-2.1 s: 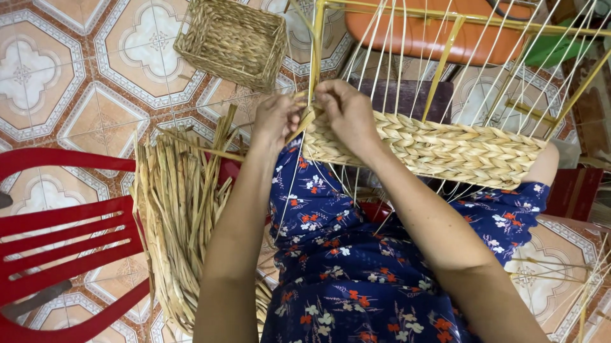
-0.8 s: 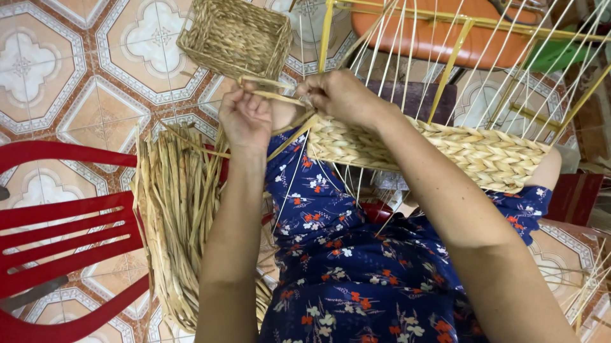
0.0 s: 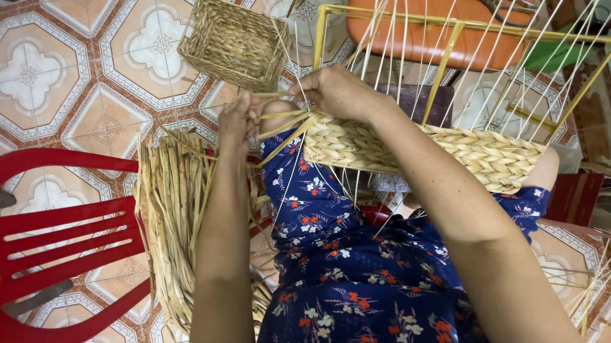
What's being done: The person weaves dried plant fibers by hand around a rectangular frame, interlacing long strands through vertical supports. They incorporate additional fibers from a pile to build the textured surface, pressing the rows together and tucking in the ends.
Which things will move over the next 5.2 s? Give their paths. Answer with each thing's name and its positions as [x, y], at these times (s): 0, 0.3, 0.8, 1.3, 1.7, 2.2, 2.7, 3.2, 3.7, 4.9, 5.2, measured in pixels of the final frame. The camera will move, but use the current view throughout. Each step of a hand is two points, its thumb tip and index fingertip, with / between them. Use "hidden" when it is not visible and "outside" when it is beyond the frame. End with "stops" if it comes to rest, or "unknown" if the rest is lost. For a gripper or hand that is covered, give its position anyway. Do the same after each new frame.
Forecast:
long dried fiber strand: [267, 100] [262, 101] [243, 111] [220, 25] [289, 34] [296, 34] [286, 55] [281, 61] [281, 61] [271, 72] [262, 72]
long dried fiber strand: [269, 157] [269, 157] [269, 157] [269, 157] [264, 124] [263, 111] [243, 92] [303, 115] [318, 107] [328, 78] [328, 79]
left hand: [245, 94]/[255, 100] [215, 81]/[228, 85] [193, 98]/[202, 100] [239, 137]/[251, 147] [292, 131]/[290, 121] [294, 106]/[294, 101] [306, 104]/[306, 101] [314, 110]/[314, 107] [317, 108]/[314, 113] [308, 100]/[311, 99] [303, 98]/[309, 99]
right hand: [302, 99]/[292, 96] [301, 102]/[290, 100] [294, 101]/[291, 102] [296, 94]/[295, 96] [297, 82]/[306, 88] [302, 82]/[307, 87] [332, 86]/[319, 82] [336, 94]/[331, 81] [323, 92]/[324, 86] [331, 89]/[335, 68] [334, 83]/[329, 84]

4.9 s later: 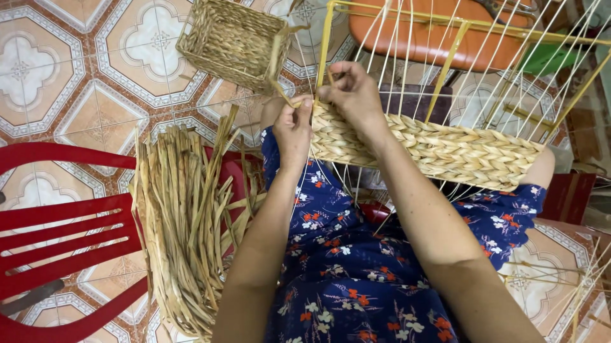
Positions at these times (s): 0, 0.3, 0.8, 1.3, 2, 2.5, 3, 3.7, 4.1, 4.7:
long dried fiber strand: [272, 71] [263, 71] [264, 70] [262, 76] [253, 77] [253, 77] stops
long dried fiber strand: [329, 78] [329, 80] [327, 97] [335, 106] [365, 61] [429, 68] [457, 78] [433, 88] [434, 90] [444, 90]
left hand: [309, 100]/[312, 99] [303, 98]/[309, 99] [302, 99]/[306, 98] [299, 98]/[306, 100] [293, 97]/[301, 100] stops
right hand: [331, 89]/[335, 68] [334, 84]/[330, 84] [337, 89]/[336, 89] [329, 117]/[328, 100] [376, 61]/[368, 64] [426, 88]/[432, 87] [421, 130]/[413, 105] [328, 104]/[334, 102] [337, 109]/[342, 110] [361, 99]/[354, 96]

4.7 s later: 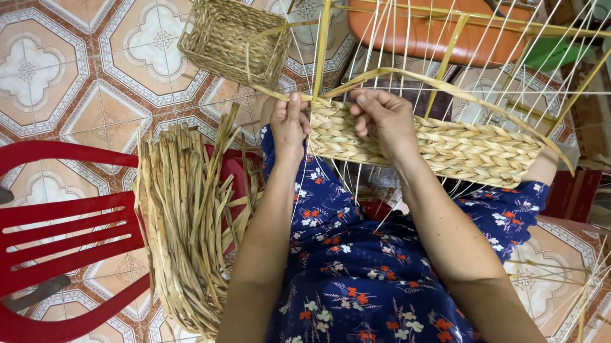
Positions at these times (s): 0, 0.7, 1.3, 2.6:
long dried fiber strand: [444, 87] [444, 87] [449, 70] [437, 150]
right hand: [363, 95]/[355, 92] [359, 95]/[352, 87] [351, 91]/[346, 86] [352, 121]/[350, 116]

